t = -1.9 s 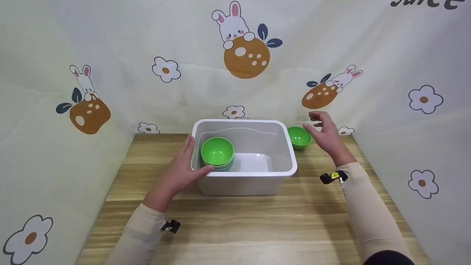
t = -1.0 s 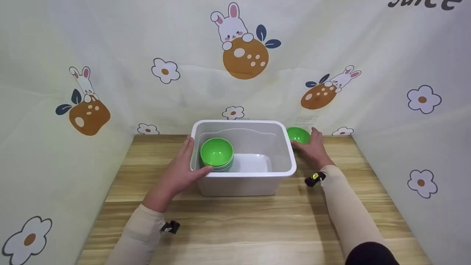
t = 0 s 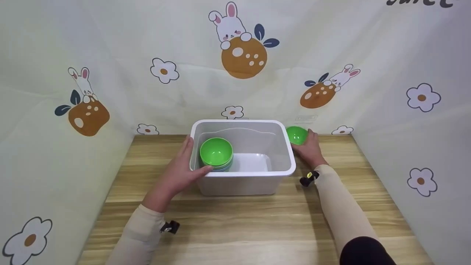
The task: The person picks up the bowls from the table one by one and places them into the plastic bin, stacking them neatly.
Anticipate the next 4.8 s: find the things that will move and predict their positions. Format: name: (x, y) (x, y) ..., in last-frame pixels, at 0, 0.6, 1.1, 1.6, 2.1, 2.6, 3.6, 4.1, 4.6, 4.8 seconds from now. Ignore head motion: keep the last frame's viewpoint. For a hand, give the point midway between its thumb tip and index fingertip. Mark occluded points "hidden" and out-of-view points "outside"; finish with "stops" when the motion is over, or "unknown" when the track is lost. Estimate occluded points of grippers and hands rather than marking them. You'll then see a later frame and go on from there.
green plastic bowl: (296, 136) (296, 136) (296, 136) (299, 135) (300, 133) (300, 130) (301, 125) (297, 124) (292, 126) (288, 126)
right hand: (295, 138) (296, 138) (295, 139) (296, 138) (299, 135) (299, 131) (299, 126) (296, 125) (291, 127) (286, 127)

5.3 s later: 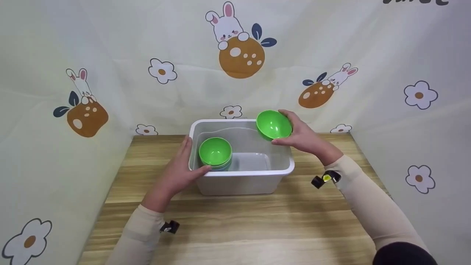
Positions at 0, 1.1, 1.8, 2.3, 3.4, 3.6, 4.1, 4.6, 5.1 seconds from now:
green plastic bowl: (274, 125) (248, 126) (229, 127) (220, 128) (213, 129) (212, 131) (212, 139) (212, 147) (212, 148)
right hand: (273, 128) (246, 129) (228, 130) (219, 131) (212, 132) (212, 135) (211, 141) (212, 150) (212, 151)

